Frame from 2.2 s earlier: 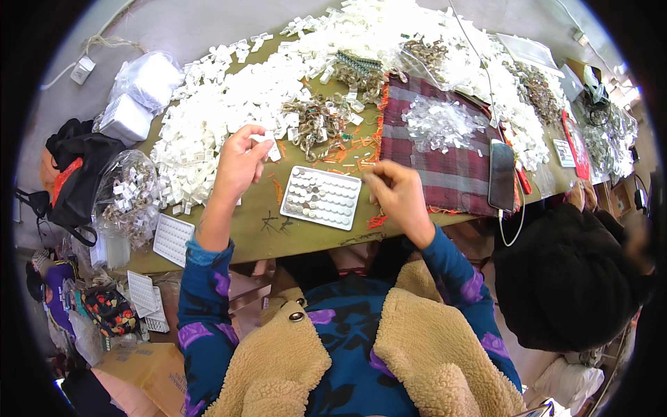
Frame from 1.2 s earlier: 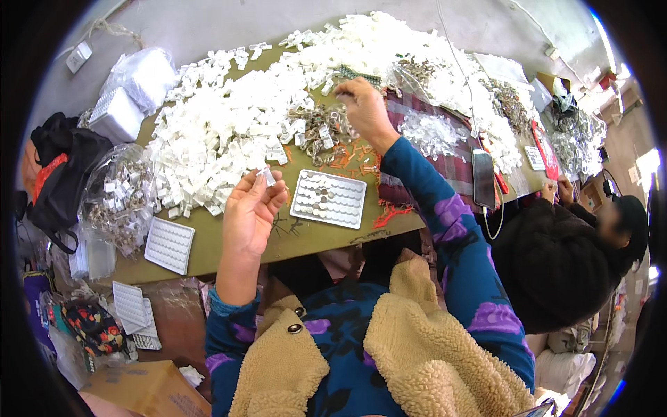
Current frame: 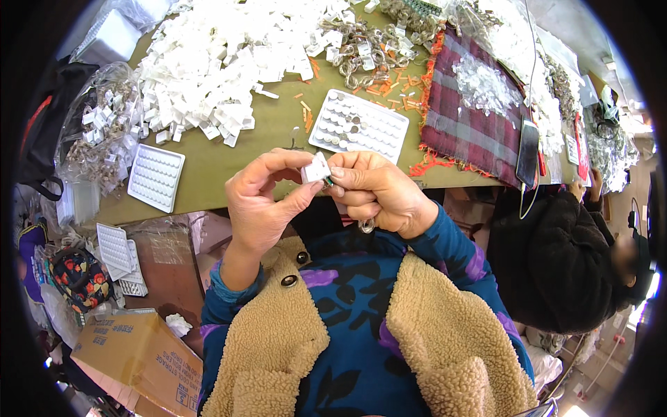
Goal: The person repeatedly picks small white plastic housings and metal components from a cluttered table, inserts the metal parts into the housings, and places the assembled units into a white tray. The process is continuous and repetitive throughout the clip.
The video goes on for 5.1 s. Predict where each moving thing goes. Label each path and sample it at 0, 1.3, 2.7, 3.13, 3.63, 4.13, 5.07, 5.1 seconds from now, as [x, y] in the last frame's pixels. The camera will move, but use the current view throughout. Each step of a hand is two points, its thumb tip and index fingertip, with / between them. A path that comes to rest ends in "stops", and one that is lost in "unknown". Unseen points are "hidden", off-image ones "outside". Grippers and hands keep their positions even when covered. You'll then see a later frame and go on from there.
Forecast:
white hinged plastic housing: [316, 169] [300, 156] [305, 189] [313, 173] [313, 169] [313, 166] [322, 171] [322, 173]
small circuit board with cord loop: [349, 203] [318, 166] [328, 192] [323, 189] [328, 186] [329, 181] [330, 192] [331, 192]
left hand: [313, 182]/[307, 159] [302, 171]/[305, 162] [321, 197]/[307, 183] [306, 181]/[320, 170] [308, 180]/[315, 168] [307, 176]/[316, 166] [311, 186]/[324, 172] [310, 186]/[324, 172]
right hand: [335, 168]/[331, 180] [318, 186]/[320, 172] [336, 189]/[338, 188] [340, 188]/[337, 180] [367, 149]/[363, 136] [363, 153]/[358, 141] [339, 193]/[325, 177] [340, 190]/[327, 172]

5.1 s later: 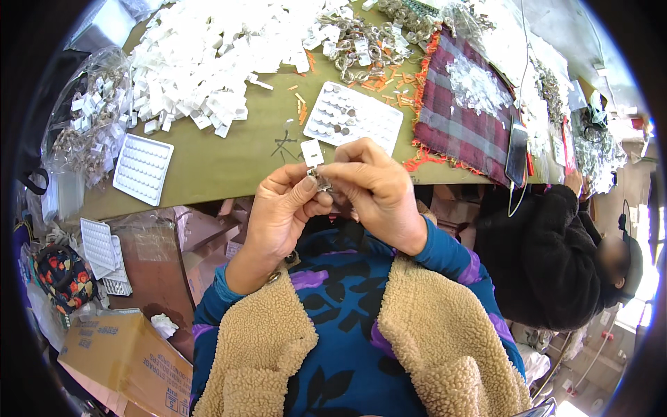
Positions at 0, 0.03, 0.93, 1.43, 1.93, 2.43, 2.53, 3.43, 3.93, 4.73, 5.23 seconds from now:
white hinged plastic housing: [316, 164] [317, 165] [304, 154] [321, 155] [308, 153] [314, 154] [312, 153] [310, 154] [327, 153] [333, 160] [319, 159]
small circuit board with cord loop: [324, 186] [325, 185] [325, 167] [329, 171] [318, 180] [324, 175] [326, 175] [325, 174] [340, 175] [346, 178] [326, 180]
left hand: [304, 179]/[318, 165] [304, 179]/[318, 165] [303, 158]/[312, 151] [309, 160]/[321, 149] [292, 165]/[307, 158] [296, 164]/[311, 153] [296, 163]/[311, 151] [299, 165]/[307, 152] [312, 162]/[322, 151] [319, 168]/[329, 158] [306, 170]/[318, 158]
right hand: [333, 186]/[321, 169] [334, 183]/[323, 164] [365, 125]/[366, 113] [339, 159]/[337, 151] [322, 166]/[321, 159] [332, 159]/[334, 150] [337, 163]/[335, 150] [428, 132]/[430, 129] [462, 141]/[464, 137] [381, 167]/[380, 157] [336, 172]/[327, 159]

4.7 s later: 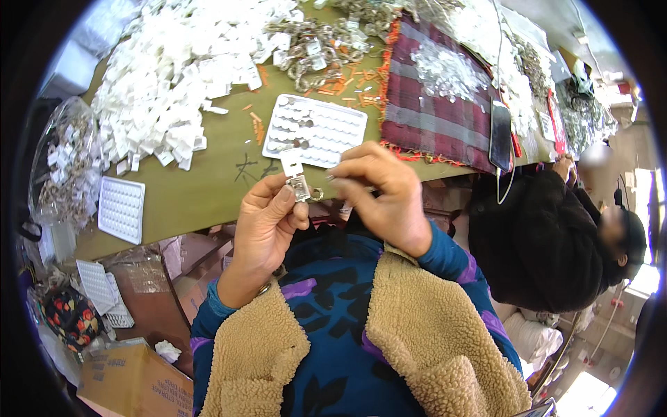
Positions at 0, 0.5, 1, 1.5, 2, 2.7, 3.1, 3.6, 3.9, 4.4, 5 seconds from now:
white hinged plastic housing: [296, 177] [281, 178] [290, 183] [292, 180] [269, 185] [291, 199] [307, 202] [319, 199] [305, 202] [291, 207] [305, 204]
small circuit board with cord loop: [312, 194] [291, 200] [308, 202] [306, 208] [297, 203] [319, 204] [330, 205] [335, 204] [322, 204] hidden hidden
left hand: [282, 188]/[292, 175] [269, 192]/[280, 177] [291, 199]/[297, 183] [286, 199]/[295, 187] [271, 197]/[276, 189] [274, 193]/[293, 194] [296, 197]/[302, 188] [305, 192]/[316, 185] [286, 196]/[302, 183] [273, 201]/[289, 190] [287, 198]/[303, 189]
right hand: [347, 177]/[342, 168] [298, 191]/[285, 180] [310, 194]/[305, 180] [305, 198]/[293, 188] [297, 181]/[292, 162] [303, 215]/[309, 204] [406, 141]/[409, 134] [419, 106]/[419, 102] [327, 190]/[323, 184] [303, 200]/[303, 194] [316, 200]/[318, 195]

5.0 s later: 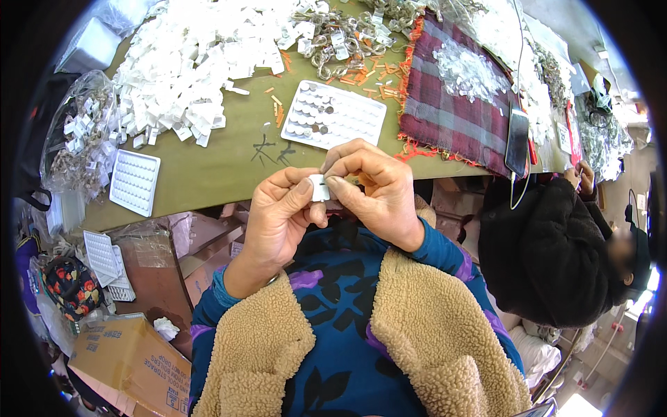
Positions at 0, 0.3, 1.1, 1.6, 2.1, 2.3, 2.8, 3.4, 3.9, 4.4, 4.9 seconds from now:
white hinged plastic housing: [319, 188] [315, 182] [265, 151] [264, 152] [295, 127] [292, 137] [271, 148] [275, 120] [288, 139] [246, 159] [266, 170]
white hinged plastic housing: [340, 46] [340, 46] [340, 46] [352, 48] [326, 112] [320, 133] [287, 127] [292, 98] [304, 118] [262, 140] [301, 161]
small circuit board with cord loop: hidden hidden hidden hidden hidden hidden [322, 62] [345, 64] [341, 102] [331, 150] [340, 185]
left hand: [301, 179]/[318, 172] [299, 175]/[316, 170] [272, 144]/[283, 153] [275, 142]/[283, 150] [305, 117]/[317, 113] [306, 128]/[315, 120] [284, 137]/[298, 127] [289, 109]/[304, 95] [315, 134]/[322, 115] [272, 144]/[270, 129] [302, 171]/[295, 153]
right hand: [331, 184]/[333, 179] [329, 182]/[326, 174] [350, 45]/[358, 43] [358, 53]/[367, 55] [328, 106]/[332, 111] [321, 124]/[327, 125] [325, 48]/[326, 44] [363, 56]/[359, 53] [358, 101]/[352, 91] [340, 120]/[327, 120] [323, 158]/[312, 166]

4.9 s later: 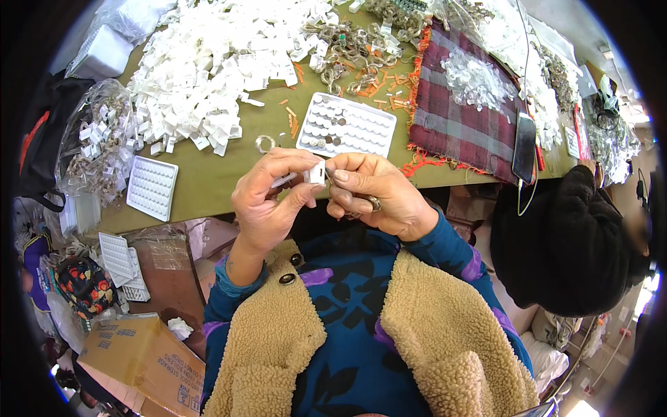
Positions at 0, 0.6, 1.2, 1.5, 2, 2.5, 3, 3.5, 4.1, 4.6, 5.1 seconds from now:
white hinged plastic housing: [282, 180] [288, 181] [290, 177] [291, 179] [292, 181] [293, 184] [291, 192] [287, 190] [283, 179] [288, 185] [283, 194]
white hinged plastic housing: [316, 173] [303, 164] [303, 160] [295, 179] [301, 197] [308, 168] [318, 175] [312, 173] [304, 162] [311, 164] [302, 169]
small circuit board with cord loop: [265, 144] [270, 147] [275, 150] [278, 151] [282, 152] hidden hidden hidden hidden hidden hidden
small circuit board with cord loop: [352, 195] [320, 176] [320, 165] [342, 191] [328, 191] [323, 193] [325, 191] [332, 202] [328, 189] [327, 190] [322, 202]
left hand: [316, 181]/[309, 164] [305, 179]/[307, 163] [307, 175]/[307, 157] [313, 187]/[299, 170] [324, 203]/[305, 185] [296, 175]/[315, 161] [313, 186]/[320, 175] [303, 181]/[315, 170] [293, 172]/[306, 161] [300, 178]/[309, 162] [297, 186]/[307, 172]
right hand: [337, 169]/[325, 176] [326, 180]/[325, 172] [322, 182]/[324, 172] [330, 191]/[330, 176] [335, 192]/[338, 190] [355, 181]/[348, 172] [337, 198]/[335, 187] [356, 128]/[351, 117] [363, 124]/[352, 111] [328, 178]/[319, 166] [316, 194]/[299, 169]

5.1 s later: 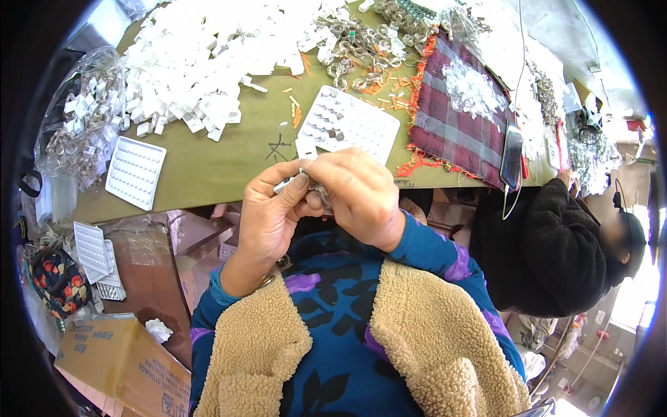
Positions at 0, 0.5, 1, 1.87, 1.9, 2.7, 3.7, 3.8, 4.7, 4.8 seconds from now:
white hinged plastic housing: [282, 186] [274, 172] [286, 177] hidden hidden hidden hidden hidden [310, 185] [301, 188]
white hinged plastic housing: [307, 160] [293, 158] [308, 161] [258, 163] [263, 166] [310, 189] [349, 196] [349, 196] [336, 185] [329, 187]
small circuit board with cord loop: [323, 196] [324, 183] [333, 187] [302, 198] [301, 199] hidden [365, 206] [364, 207] [348, 200] [341, 202]
left hand: [299, 178]/[309, 164] [292, 166]/[302, 153] [299, 170]/[313, 154] [255, 174]/[269, 166] [262, 177]/[275, 169] [291, 172]/[307, 177] [342, 185]/[346, 188] [341, 185]/[347, 188] [320, 180]/[335, 169] [312, 182]/[328, 173]
right hand: [320, 187]/[309, 158] [350, 148]/[342, 132] [331, 169]/[332, 160] [297, 186]/[294, 159] [302, 176]/[298, 153] [325, 209]/[333, 193] [470, 129]/[469, 125] [465, 130]/[466, 126] [384, 173]/[378, 156] [354, 195]/[343, 169]

